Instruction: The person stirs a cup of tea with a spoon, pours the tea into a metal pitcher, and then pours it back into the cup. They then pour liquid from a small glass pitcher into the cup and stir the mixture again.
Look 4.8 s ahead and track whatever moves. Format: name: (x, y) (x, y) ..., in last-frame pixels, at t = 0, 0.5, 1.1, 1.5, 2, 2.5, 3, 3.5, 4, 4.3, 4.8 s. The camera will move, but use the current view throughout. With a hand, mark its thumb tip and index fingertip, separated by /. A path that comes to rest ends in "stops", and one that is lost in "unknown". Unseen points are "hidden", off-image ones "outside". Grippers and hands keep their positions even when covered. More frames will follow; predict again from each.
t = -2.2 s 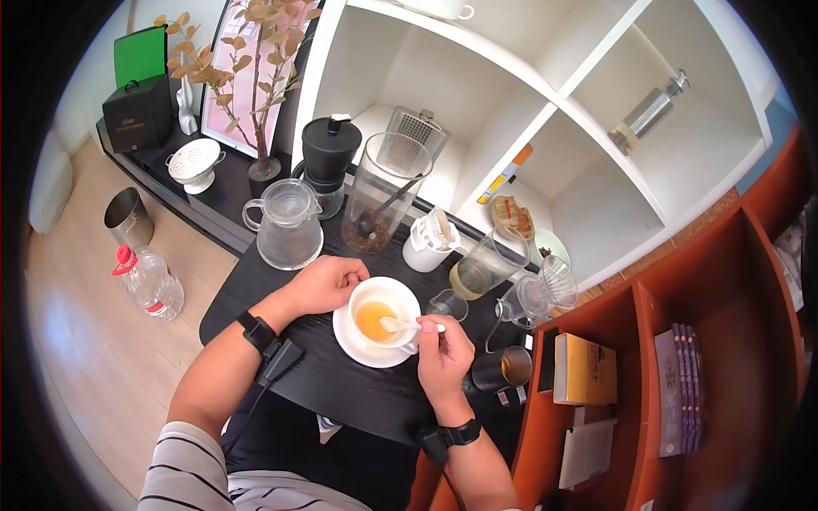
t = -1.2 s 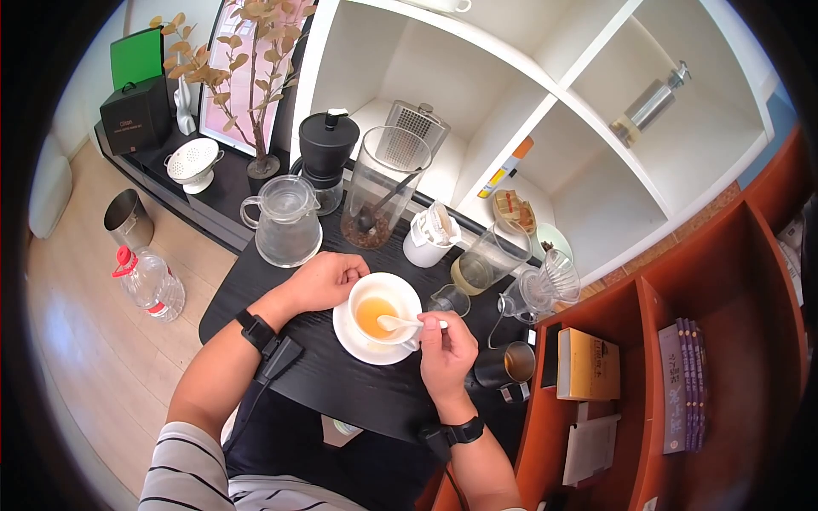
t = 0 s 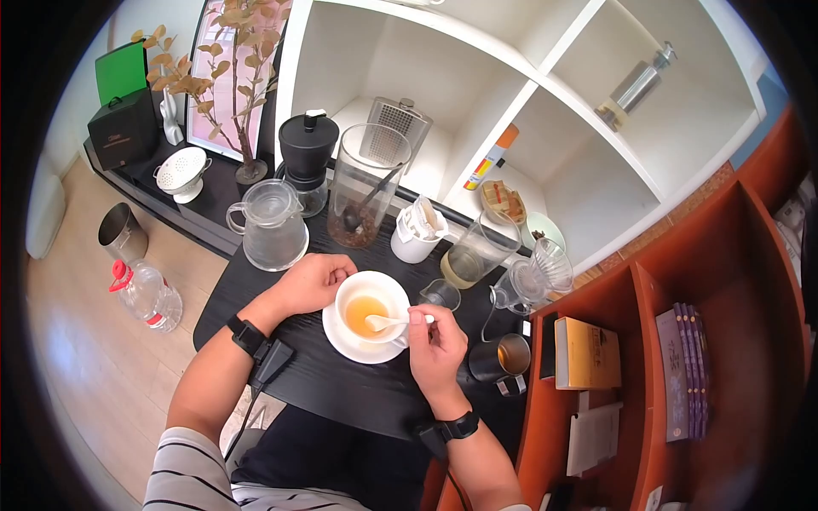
white ceramic spoon: (397, 321) (398, 322) (402, 324) (402, 325) (409, 324) (416, 321) (419, 307) (409, 309) (403, 305) (397, 320) (402, 307)
left hand: (350, 288)/(351, 280) (347, 284)/(352, 280) (349, 287)/(353, 282) (350, 289)/(351, 281) (354, 292)/(358, 281) (358, 290)/(360, 283) (365, 288)/(363, 280) (363, 288)/(359, 280) (366, 281)/(358, 279) stops

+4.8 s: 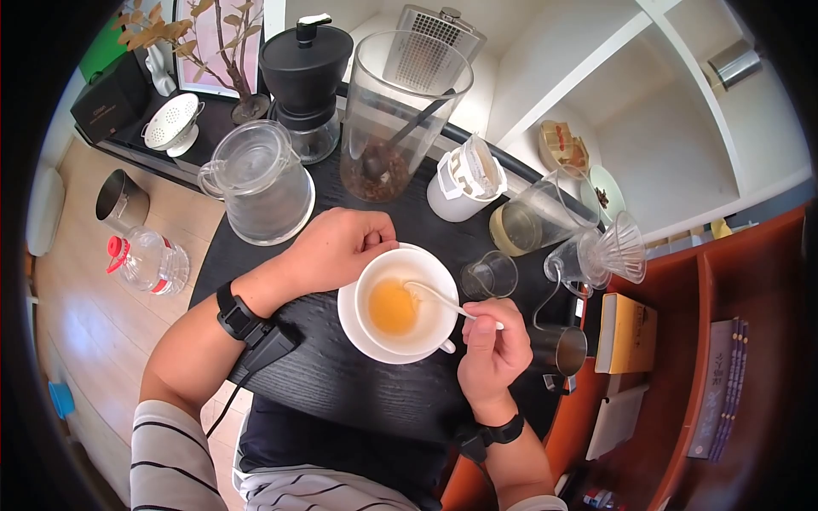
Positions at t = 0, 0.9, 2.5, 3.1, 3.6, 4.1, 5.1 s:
white ceramic spoon: (449, 303) (438, 325) (450, 304) (448, 306) (451, 307) (448, 314) (441, 324)

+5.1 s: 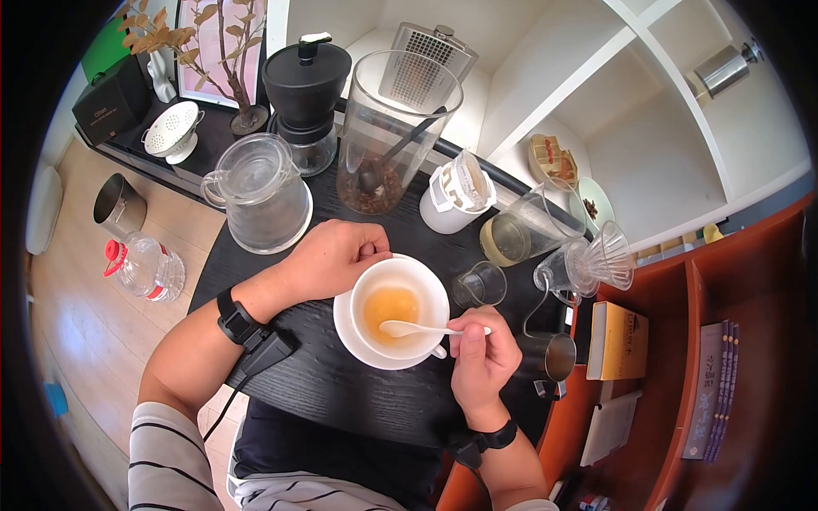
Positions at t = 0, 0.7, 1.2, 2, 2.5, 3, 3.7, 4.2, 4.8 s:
white ceramic spoon: (432, 330) (432, 328) (433, 326) (433, 327) (432, 326) (438, 304) (443, 305) (441, 311) (430, 325)
right hand: (462, 323)/(452, 321) (463, 323)/(451, 321) (466, 318)/(452, 318) (464, 322)/(453, 318) (470, 316)/(453, 316) (465, 309)/(455, 305) (467, 308)/(456, 303) (482, 311)/(464, 308) (474, 311)/(454, 314)

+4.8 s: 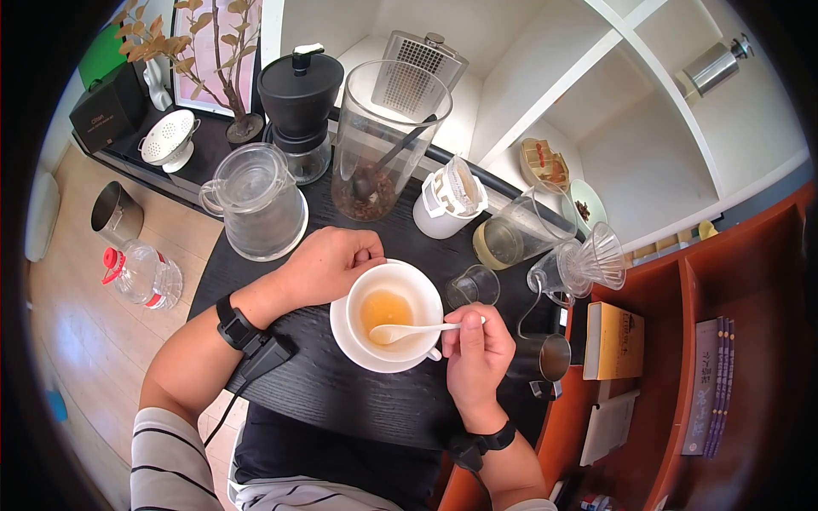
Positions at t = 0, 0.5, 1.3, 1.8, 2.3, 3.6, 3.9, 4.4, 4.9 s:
right hand: (467, 314)/(448, 317) (445, 318)/(444, 312) (446, 328)/(453, 319) (439, 341)/(451, 332) (436, 364)/(465, 344) (454, 356)/(454, 350) (456, 357)/(456, 354) stops

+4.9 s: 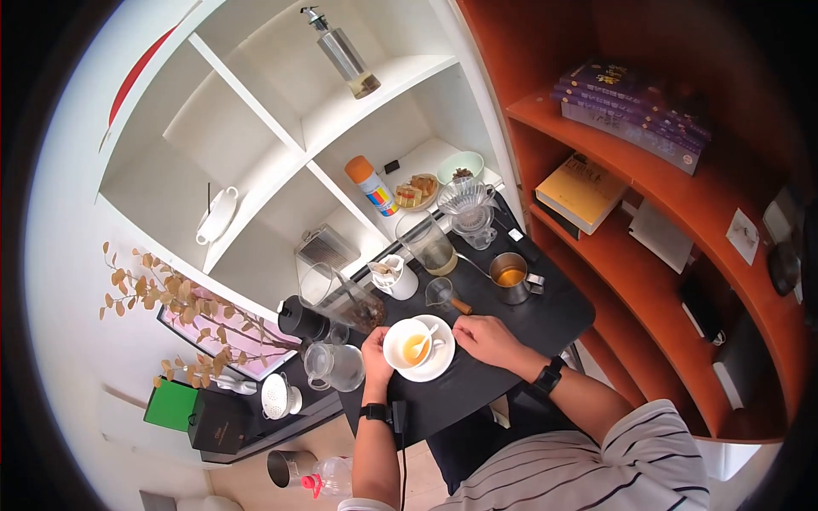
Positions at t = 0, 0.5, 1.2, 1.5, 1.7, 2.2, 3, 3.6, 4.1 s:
left hand: (400, 337)/(396, 332) (400, 338)/(397, 332) (404, 338)/(400, 333) (405, 338)/(401, 333) (405, 335)/(402, 333) (411, 317)/(405, 328) stops
right hand: (455, 332)/(460, 331) (455, 334)/(460, 332) (453, 335)/(458, 333) (454, 335)/(457, 332) (454, 334)/(458, 332) (453, 333)/(458, 331) (466, 312)/(469, 315) (446, 302)/(446, 281) (439, 301)/(434, 279)

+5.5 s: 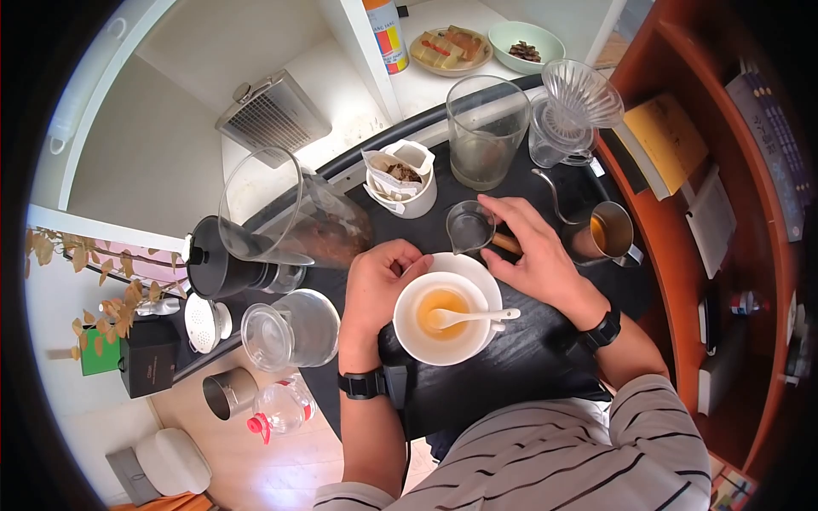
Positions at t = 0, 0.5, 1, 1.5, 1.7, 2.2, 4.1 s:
right hand: (484, 255)/(481, 196) (501, 231)/(492, 206) (513, 223)/(504, 214) (513, 222)/(506, 211) (513, 223)/(505, 212) (513, 223)/(505, 212) (513, 221)/(509, 204)

